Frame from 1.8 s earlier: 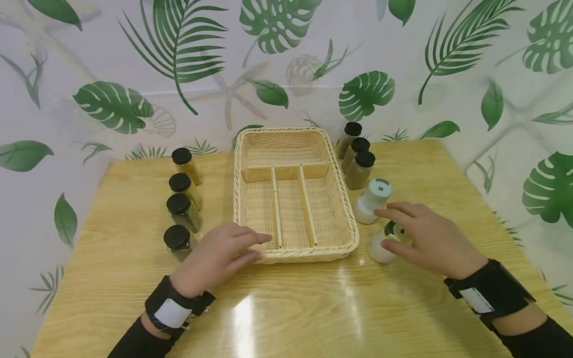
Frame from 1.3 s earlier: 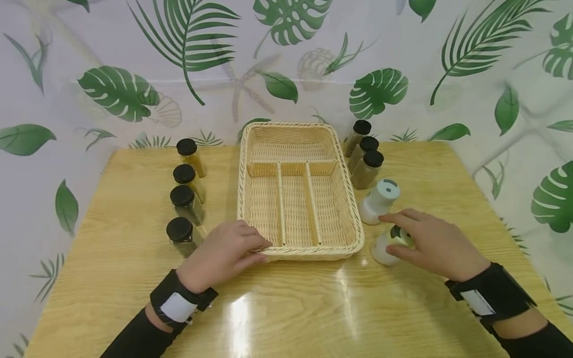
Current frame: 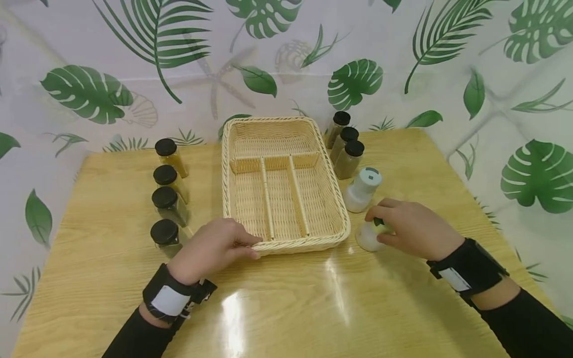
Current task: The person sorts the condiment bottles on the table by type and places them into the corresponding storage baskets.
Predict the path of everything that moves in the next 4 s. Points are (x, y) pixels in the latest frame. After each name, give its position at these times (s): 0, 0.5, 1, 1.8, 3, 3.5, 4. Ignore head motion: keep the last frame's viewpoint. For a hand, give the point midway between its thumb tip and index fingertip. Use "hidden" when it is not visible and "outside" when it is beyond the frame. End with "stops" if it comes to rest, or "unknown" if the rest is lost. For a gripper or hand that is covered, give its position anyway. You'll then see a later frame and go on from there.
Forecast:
white shaker bottle with yellow-green cap: (372, 233) (365, 229) (367, 223) (359, 200) (337, 176) (329, 176) (328, 167)
right hand: (374, 226) (371, 222) (371, 216) (363, 195) (340, 171) (331, 169) (329, 161)

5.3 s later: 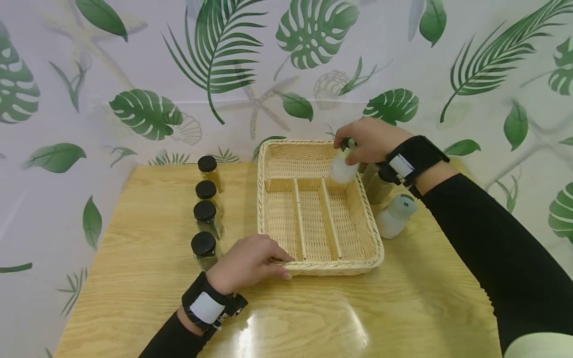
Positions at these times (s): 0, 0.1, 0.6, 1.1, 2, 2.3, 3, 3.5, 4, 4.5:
white shaker bottle with yellow-green cap: (345, 163) (342, 162) (337, 159) stops
right hand: (345, 157) (341, 157) (336, 152) (333, 149) (331, 152) (332, 153) (333, 154) (337, 150) (376, 179) (389, 202)

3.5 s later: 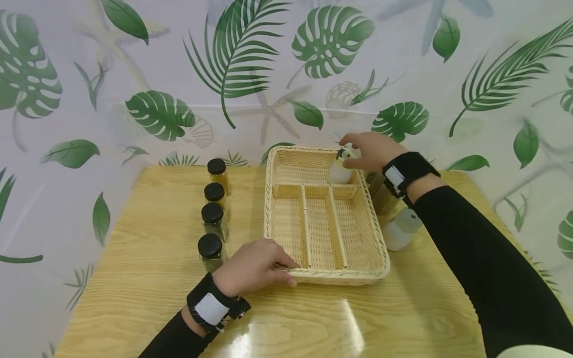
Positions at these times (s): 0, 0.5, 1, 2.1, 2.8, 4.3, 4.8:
white shaker bottle with light blue cap: (402, 230) (402, 230) (402, 230) (402, 229) (403, 231) (401, 204) (388, 197)
right hand: (346, 158) (384, 189) (397, 212) (394, 217) (396, 220) (398, 194) (385, 189)

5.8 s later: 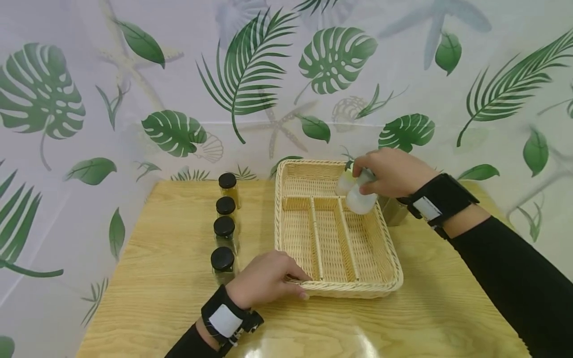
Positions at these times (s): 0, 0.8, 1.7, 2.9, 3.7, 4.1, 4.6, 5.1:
white shaker bottle with light blue cap: (363, 194) (349, 188) (338, 187) (313, 177) (308, 176) (304, 177) (299, 179) (299, 180)
right hand: (360, 185) (348, 181) (337, 180) (314, 168) (309, 168) (305, 170) (301, 174) (300, 174)

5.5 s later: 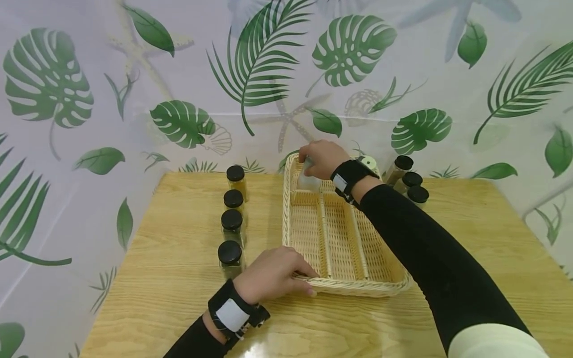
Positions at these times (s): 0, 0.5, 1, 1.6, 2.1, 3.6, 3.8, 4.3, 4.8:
black-lidded glass jar of brown spice: (415, 200) (415, 200) (415, 200) (411, 205) (411, 206) (416, 207) (417, 204) (414, 192) (380, 186)
right hand: (310, 170) (340, 163) (397, 176) (403, 189) (405, 194) (414, 195) (416, 190) (413, 178) (380, 173)

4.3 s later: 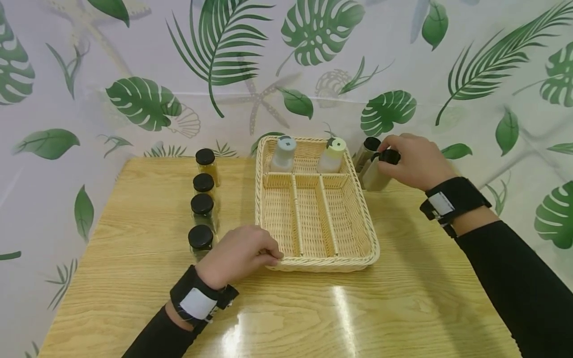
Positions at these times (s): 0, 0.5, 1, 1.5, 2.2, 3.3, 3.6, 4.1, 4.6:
black-lidded glass jar of brown spice: (381, 171) (349, 166) (317, 165) (291, 168) (281, 180) (280, 188) stops
right hand: (381, 159) (350, 155) (319, 154) (296, 155) (285, 167) (283, 174) (285, 174) (300, 174) (350, 178)

